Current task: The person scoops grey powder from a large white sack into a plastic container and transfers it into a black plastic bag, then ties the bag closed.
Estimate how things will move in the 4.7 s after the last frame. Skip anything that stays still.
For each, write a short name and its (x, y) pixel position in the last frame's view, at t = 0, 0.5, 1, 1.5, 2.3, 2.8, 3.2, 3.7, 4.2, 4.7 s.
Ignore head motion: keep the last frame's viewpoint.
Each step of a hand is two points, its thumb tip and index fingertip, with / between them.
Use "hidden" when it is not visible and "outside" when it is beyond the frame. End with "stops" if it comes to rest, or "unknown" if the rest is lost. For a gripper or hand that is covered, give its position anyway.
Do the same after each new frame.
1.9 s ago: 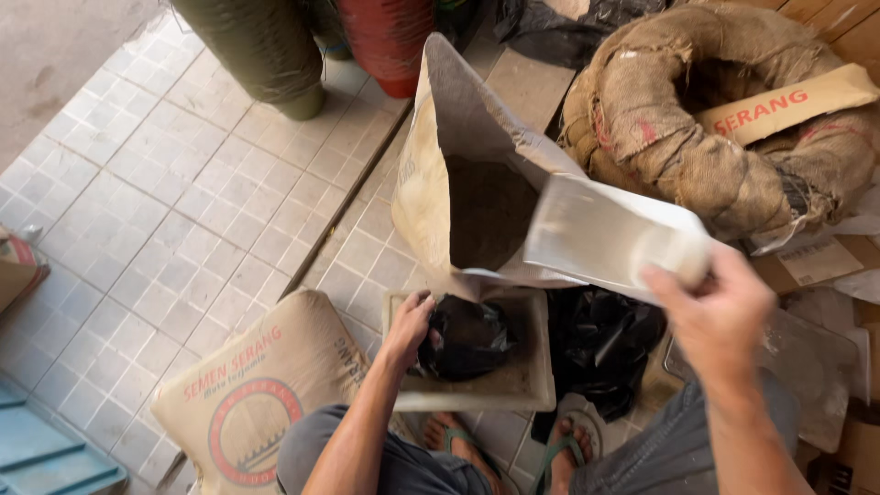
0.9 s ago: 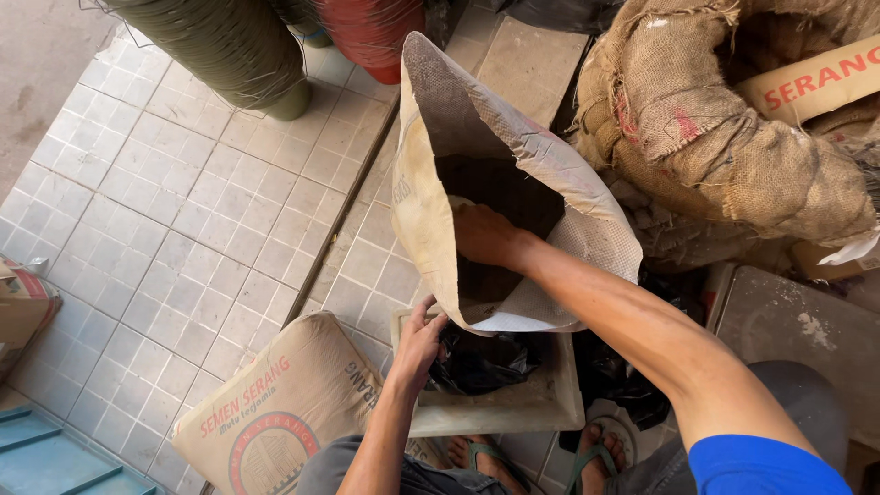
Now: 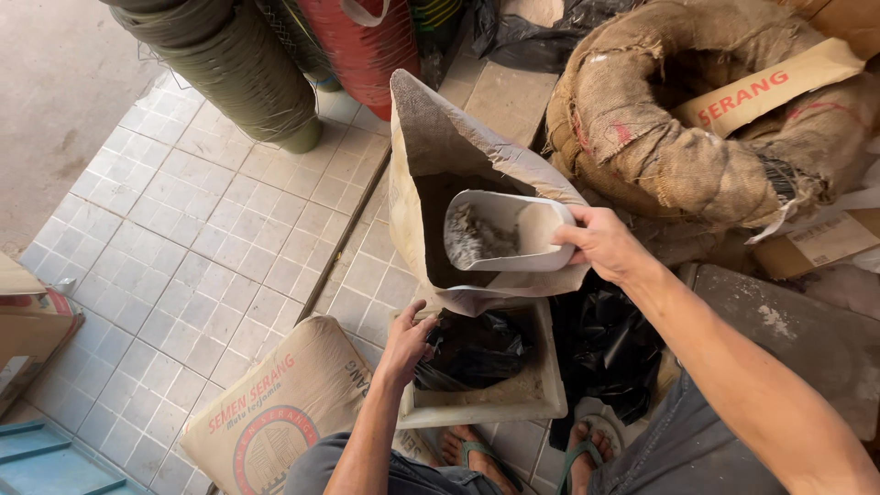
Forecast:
white plastic scoop: (509, 231) (600, 317) (483, 341) (492, 335) (511, 221) (484, 213) (461, 244) (488, 255) (574, 236) (571, 350)
black plastic bag of powder: (474, 349) (473, 350) (459, 355) (453, 356) (468, 353) (472, 355) (474, 355) (472, 353) (470, 354) (458, 353)
left hand: (436, 323)/(426, 309) (432, 331)/(439, 337) (433, 326)/(435, 324) (431, 321)/(432, 320) (434, 316)/(430, 315) (433, 319)/(431, 317) (433, 319)/(429, 315) (433, 322)/(424, 319) (438, 330)/(437, 325) (431, 315)/(429, 316)
right hand: (550, 245)/(545, 223) (645, 345)/(639, 320) (495, 368)/(512, 351) (493, 381)/(506, 346) (511, 248)/(551, 217) (473, 219)/(471, 212) (460, 251)/(463, 240) (505, 250)/(518, 245) (619, 262)/(621, 248) (602, 373)/(614, 360)

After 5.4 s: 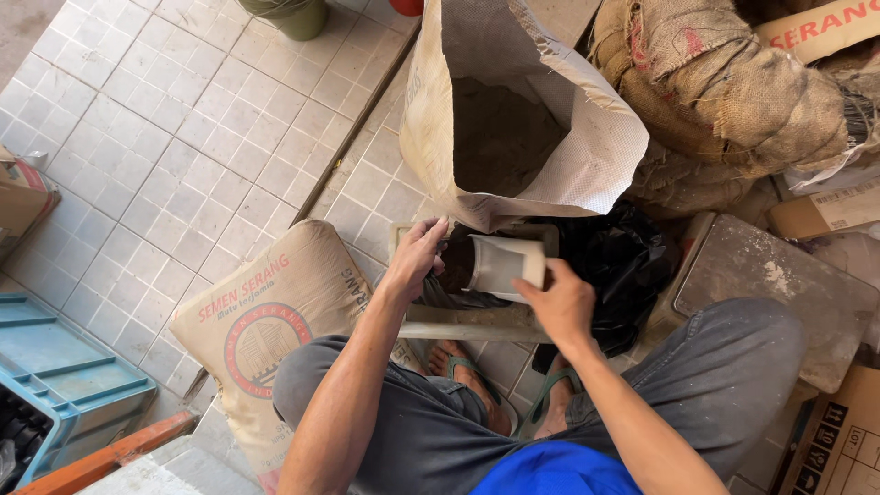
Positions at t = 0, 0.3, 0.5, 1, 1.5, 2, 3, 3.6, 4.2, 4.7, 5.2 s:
white plastic scoop: (506, 267) (591, 278) (654, 222) (480, 133) stops
black plastic bag of powder: (457, 271) (474, 268) (480, 269) (482, 269) (504, 264) (528, 292) outside outside (791, 333) (491, 289) (508, 279)
left hand: (448, 223)/(443, 228) (447, 221)/(443, 227) (455, 221)/(459, 232) (460, 250)/(457, 250) (479, 252)/(473, 247) (478, 272)/(480, 247) outside (879, 314)/(838, 299) (737, 241)/(730, 268) (419, 258)/(439, 278) (458, 242)/(467, 267)
right hand: (518, 290)/(542, 276) (639, 300)/(650, 301) (718, 262)/(731, 252) (512, 267)/(520, 274) (535, 274)/(530, 281) (580, 307)/(572, 282) outside outside outside/(868, 313) (555, 280)/(544, 299) (544, 133)/(548, 132)

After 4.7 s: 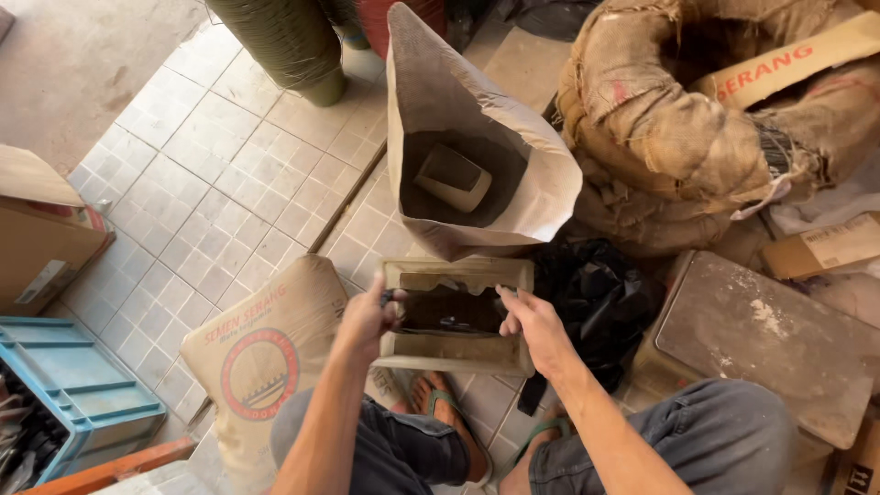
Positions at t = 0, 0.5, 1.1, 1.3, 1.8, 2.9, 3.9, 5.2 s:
white plastic scoop: (454, 177) (454, 177) (470, 150) (455, 112) (457, 144) (501, 200) (520, 286) (564, 277)
black plastic bag of powder: (448, 309) (473, 304) (470, 286) (469, 282) (469, 287) (480, 302) (453, 307) (467, 308)
left hand: (383, 280)/(404, 300) (427, 268)/(436, 292) (428, 252)/(439, 269) (427, 255)/(435, 268) (427, 259)/(434, 273) (428, 269)/(437, 283) (404, 269)/(430, 290) (414, 262)/(439, 290)
right hand: (505, 301)/(498, 320) (482, 166)/(488, 166) (466, 161)/(488, 154) (457, 131)/(458, 123) (458, 164)/(448, 149) (525, 204)/(541, 205) (546, 301)/(566, 296) (587, 292)/(597, 292)

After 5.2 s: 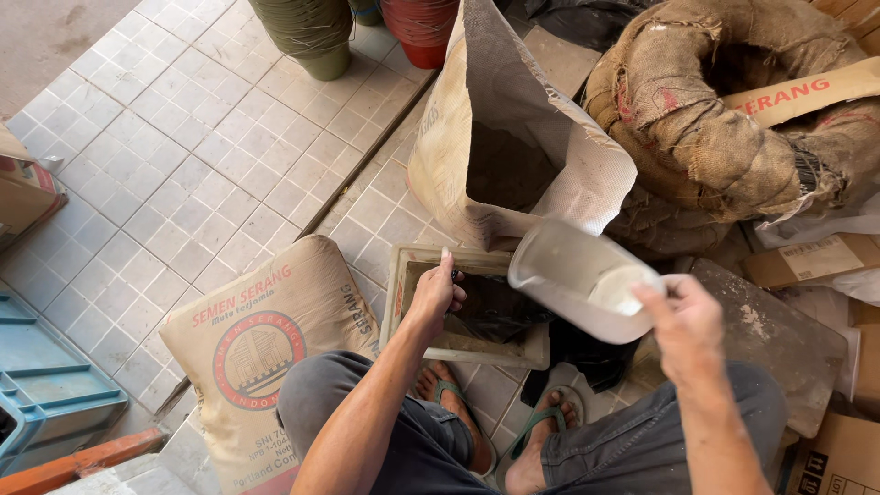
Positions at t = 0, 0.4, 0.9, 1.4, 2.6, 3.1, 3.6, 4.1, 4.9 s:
white plastic scoop: (587, 281) (530, 154) (499, 174) (499, 174) (499, 174) (499, 174) (499, 174) (499, 174) (507, 174)
black plastic bag of powder: (498, 307) (521, 298) (518, 296) (700, 334) (870, 372) (878, 370) (749, 338) (489, 311) (494, 288)
left hand: (447, 257)/(466, 287) (476, 260)/(483, 290) (491, 268)/(496, 303) (675, 244)/(662, 275) outside/(829, 347) (878, 319)/(861, 338) (677, 257)/(681, 289) (411, 266)/(435, 289) (439, 248)/(459, 274)
right hand: (637, 296)/(642, 296) (563, 169)/(596, 173) (547, 289)/(543, 303) (808, 313)/(787, 328) outside outside outside/(844, 329) (555, 305)/(558, 311) (502, 160)/(521, 170)

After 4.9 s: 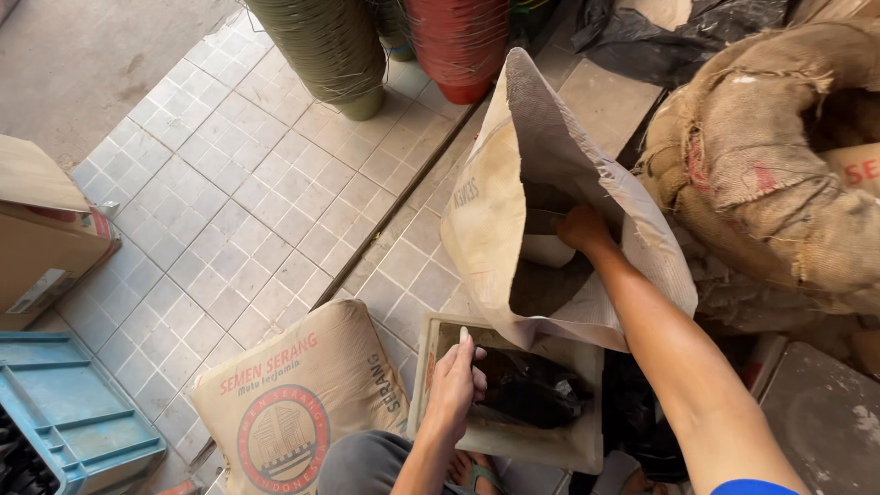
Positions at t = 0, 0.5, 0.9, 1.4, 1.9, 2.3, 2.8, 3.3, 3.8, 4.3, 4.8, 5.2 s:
white plastic scoop: (549, 238) (546, 182) (545, 219) (543, 273) (604, 270) (659, 317) (545, 403) (528, 407) (526, 409) (539, 403) (665, 354) (541, 271)
black plastic bag of powder: (531, 388) (527, 380) (529, 383) (525, 391) (523, 397) (520, 402) (500, 415) (499, 403) (501, 405) (505, 407) (518, 409) (517, 403)
left hand: (467, 339)/(490, 364) (463, 336)/(488, 362) (464, 336)/(486, 359) (459, 337)/(478, 360) (458, 338)/(472, 358) (451, 345)/(469, 366) (435, 351)/(471, 371) (444, 353)/(479, 376) (457, 353)/(485, 377) (453, 352)/(482, 377) (447, 356)/(484, 382) (452, 351)/(478, 376)
right hand: (542, 224)/(565, 232) (528, 203)/(530, 198) (504, 243)/(513, 230) (561, 281)/(575, 270) (647, 287)/(667, 286) (737, 348)/(752, 348) (589, 423)/(604, 414) (552, 423)/(572, 418) (548, 428)/(569, 418) (571, 418)/(589, 415) (744, 402)/(754, 387) (594, 278)/(648, 265)

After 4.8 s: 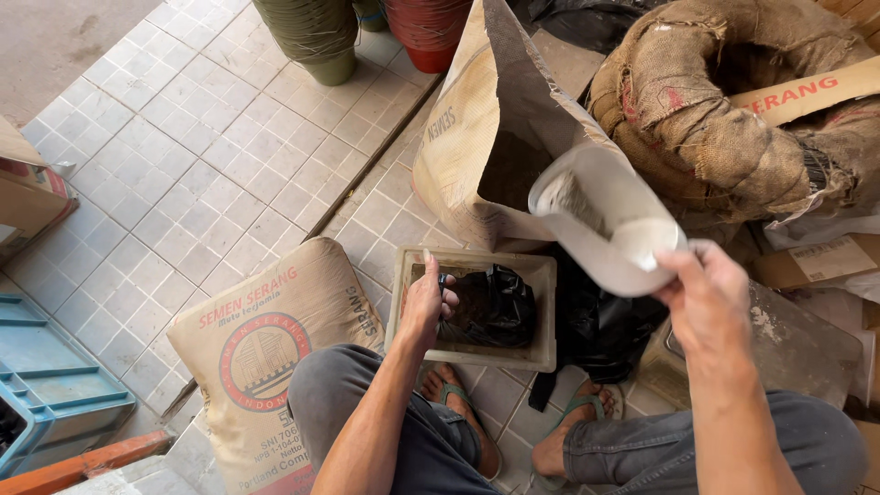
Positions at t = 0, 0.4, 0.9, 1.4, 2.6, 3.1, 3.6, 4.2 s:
white plastic scoop: (605, 220) (507, 172) stops
black plastic bag of powder: (490, 307) (488, 308) (488, 310) (478, 306) (499, 326) (497, 330) (483, 318) (484, 315)
left hand: (428, 260)/(459, 290) (431, 263)/(453, 290) (438, 268)/(457, 296) (442, 291)/(435, 306) (512, 291)/(495, 326) (493, 332)/(485, 327) (492, 313)/(485, 313) (452, 273)/(446, 281)
right hand: (663, 259)/(672, 255) (551, 180)/(594, 172) (467, 303)/(479, 295) (529, 310)/(536, 322) (506, 296)/(502, 309) (483, 302)/(484, 307) (487, 338)/(486, 326) (515, 358)/(526, 362)

